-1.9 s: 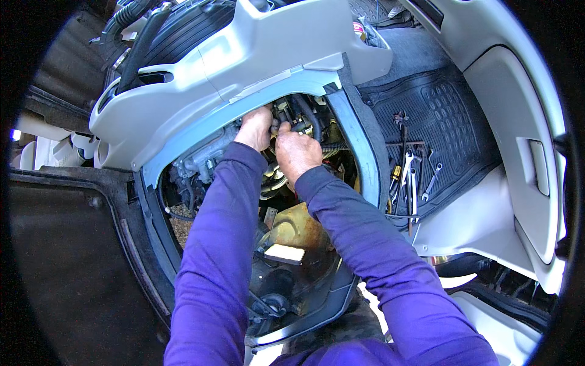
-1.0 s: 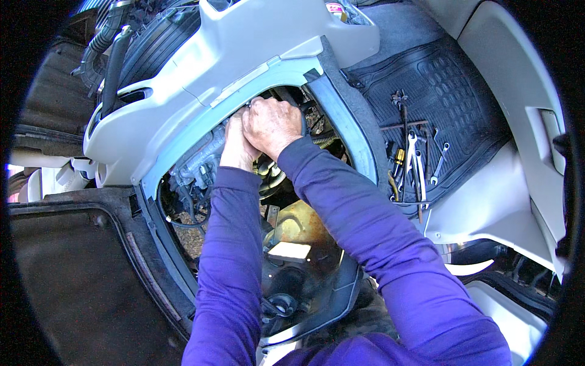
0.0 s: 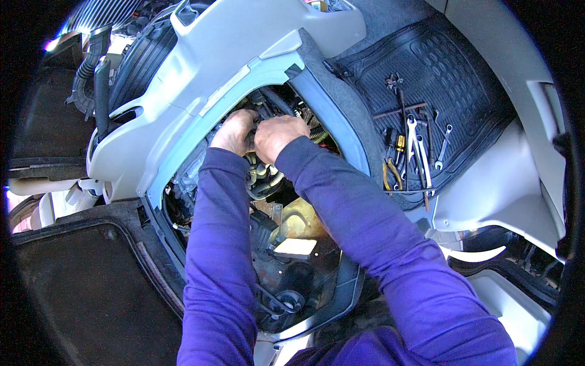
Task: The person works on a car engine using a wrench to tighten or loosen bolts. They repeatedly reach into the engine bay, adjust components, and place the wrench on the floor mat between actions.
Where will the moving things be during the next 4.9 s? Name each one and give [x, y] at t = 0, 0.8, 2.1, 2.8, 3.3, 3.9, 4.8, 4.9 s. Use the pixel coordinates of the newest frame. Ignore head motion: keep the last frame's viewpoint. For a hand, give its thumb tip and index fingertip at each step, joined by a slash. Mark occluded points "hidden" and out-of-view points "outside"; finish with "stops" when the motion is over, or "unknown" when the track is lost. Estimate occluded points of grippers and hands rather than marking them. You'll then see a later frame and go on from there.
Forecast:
long silver ring wrench: hidden hidden hidden [251, 127] hidden hidden [227, 109] [224, 116]
left hand: [257, 114]/[264, 118] [241, 103]/[260, 103] [250, 103]/[263, 106] [251, 108]/[264, 110] [256, 106]/[269, 111] [239, 101]/[254, 103] [258, 113]/[265, 113] [245, 102]/[261, 104]
right hand: [267, 142]/[270, 137] [247, 120]/[251, 118] [250, 128]/[256, 123] [264, 136]/[266, 135] [253, 133]/[259, 131] [241, 122]/[245, 122] [236, 117]/[241, 116] [235, 121]/[242, 119]

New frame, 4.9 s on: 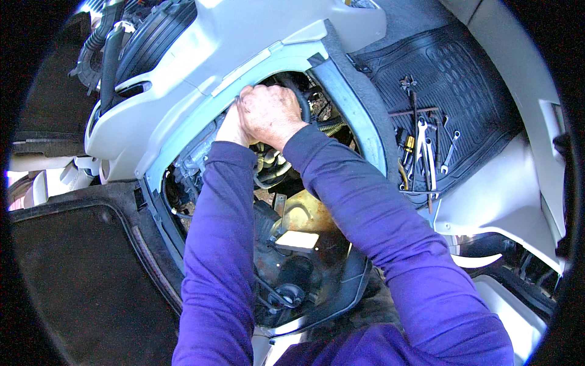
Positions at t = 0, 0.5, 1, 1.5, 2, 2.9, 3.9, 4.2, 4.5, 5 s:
long silver ring wrench: [238, 99] [265, 112] [266, 112] [266, 113] [267, 114] [267, 115] [266, 111] [266, 114] [267, 116] [260, 114]
left hand: [260, 86]/[276, 90] [269, 95]/[279, 100] [270, 115]/[268, 112] [265, 90]/[283, 93] [277, 118]/[272, 111] [263, 98]/[277, 99] [267, 90]/[282, 92] [264, 87]/[278, 89] [264, 95]/[280, 96] [262, 93]/[278, 95]
right hand: [249, 105]/[255, 103] [275, 129]/[277, 128] [277, 128]/[279, 126] [260, 93]/[264, 94] [280, 123]/[284, 120] [281, 122]/[283, 120] [274, 124]/[281, 119] [258, 106]/[268, 107] [279, 125]/[285, 122] [273, 122]/[276, 119]

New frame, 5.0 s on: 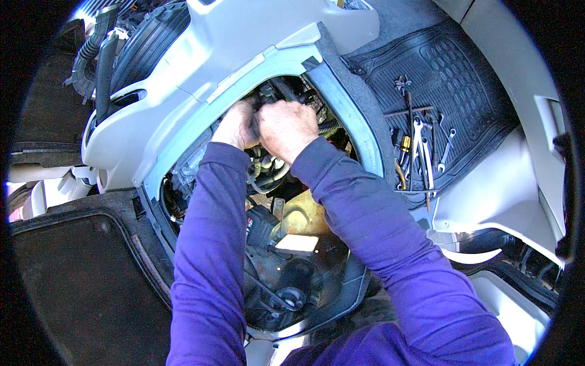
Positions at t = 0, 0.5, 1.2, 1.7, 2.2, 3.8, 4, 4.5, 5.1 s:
long silver ring wrench: [256, 119] [326, 115] [432, 124] [421, 167] [414, 159] [276, 124] [277, 121] [273, 125] [271, 124]
left hand: [257, 98]/[273, 99] [263, 90]/[280, 96] [264, 84]/[268, 81] [262, 103]/[256, 102] [267, 110]/[256, 107] [249, 97]/[252, 95] [246, 98]/[249, 95] [251, 93]/[251, 88] [256, 90]/[257, 90]
right hand: [269, 127]/[272, 123] [252, 106]/[259, 105] [471, 143]/[463, 157] [447, 179]/[442, 192] [438, 169]/[435, 178] [279, 124]/[289, 129] [280, 122]/[291, 128] [284, 136]/[290, 138] [281, 136]/[290, 134]

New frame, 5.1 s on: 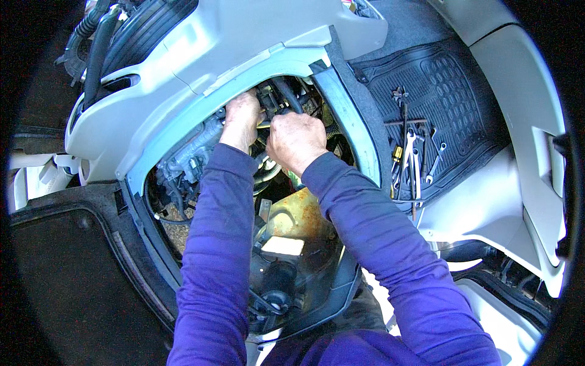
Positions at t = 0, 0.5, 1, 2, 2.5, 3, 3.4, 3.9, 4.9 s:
long silver ring wrench: [266, 124] [247, 93] [269, 127] [263, 125] [262, 126] [266, 125] hidden hidden hidden
left hand: [254, 87]/[254, 87] [262, 102]/[257, 96] [259, 105]/[253, 108] [259, 92]/[258, 89] [249, 85]/[251, 86] [246, 84]/[251, 83] [245, 90]/[249, 86] [238, 87]/[248, 87] [269, 94]/[268, 90]
right hand: [275, 137]/[284, 136] [247, 97]/[261, 98] [274, 133]/[283, 135] [270, 131]/[281, 126] [274, 133]/[280, 130] [279, 131]/[282, 131] [260, 115]/[267, 111] [248, 103]/[257, 99] [261, 94]/[278, 92]

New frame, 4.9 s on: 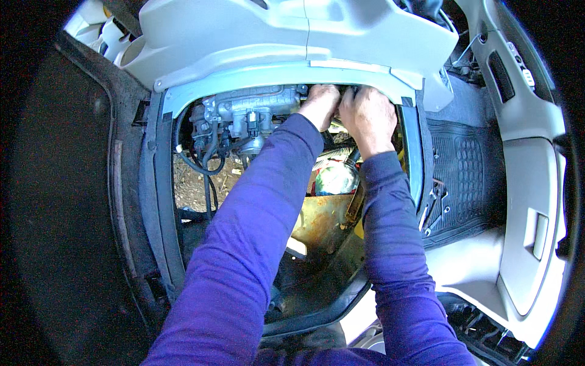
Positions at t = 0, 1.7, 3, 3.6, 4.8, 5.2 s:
left hand: [338, 100]/[336, 97] [334, 83]/[337, 87] [333, 80]/[335, 84] [330, 83]/[331, 84] [327, 79]/[329, 83] [333, 81]/[335, 84]
right hand: [347, 95]/[357, 102] [344, 92]/[351, 101] [339, 129]/[343, 126] [339, 120]/[342, 119] [343, 123]/[343, 123] [343, 128]/[349, 125]

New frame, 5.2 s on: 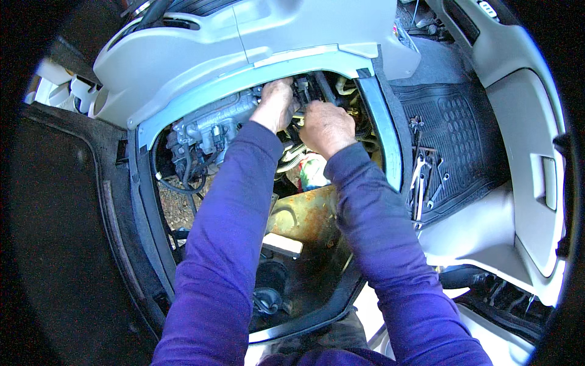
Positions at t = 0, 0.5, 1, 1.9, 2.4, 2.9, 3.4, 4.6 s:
right hand: [307, 118]/[314, 114] [307, 111]/[317, 111] [304, 112]/[313, 111] [297, 92]/[305, 96] [301, 124]/[307, 118] [306, 112]/[310, 110] [306, 122]/[312, 119] [304, 117]/[312, 114]

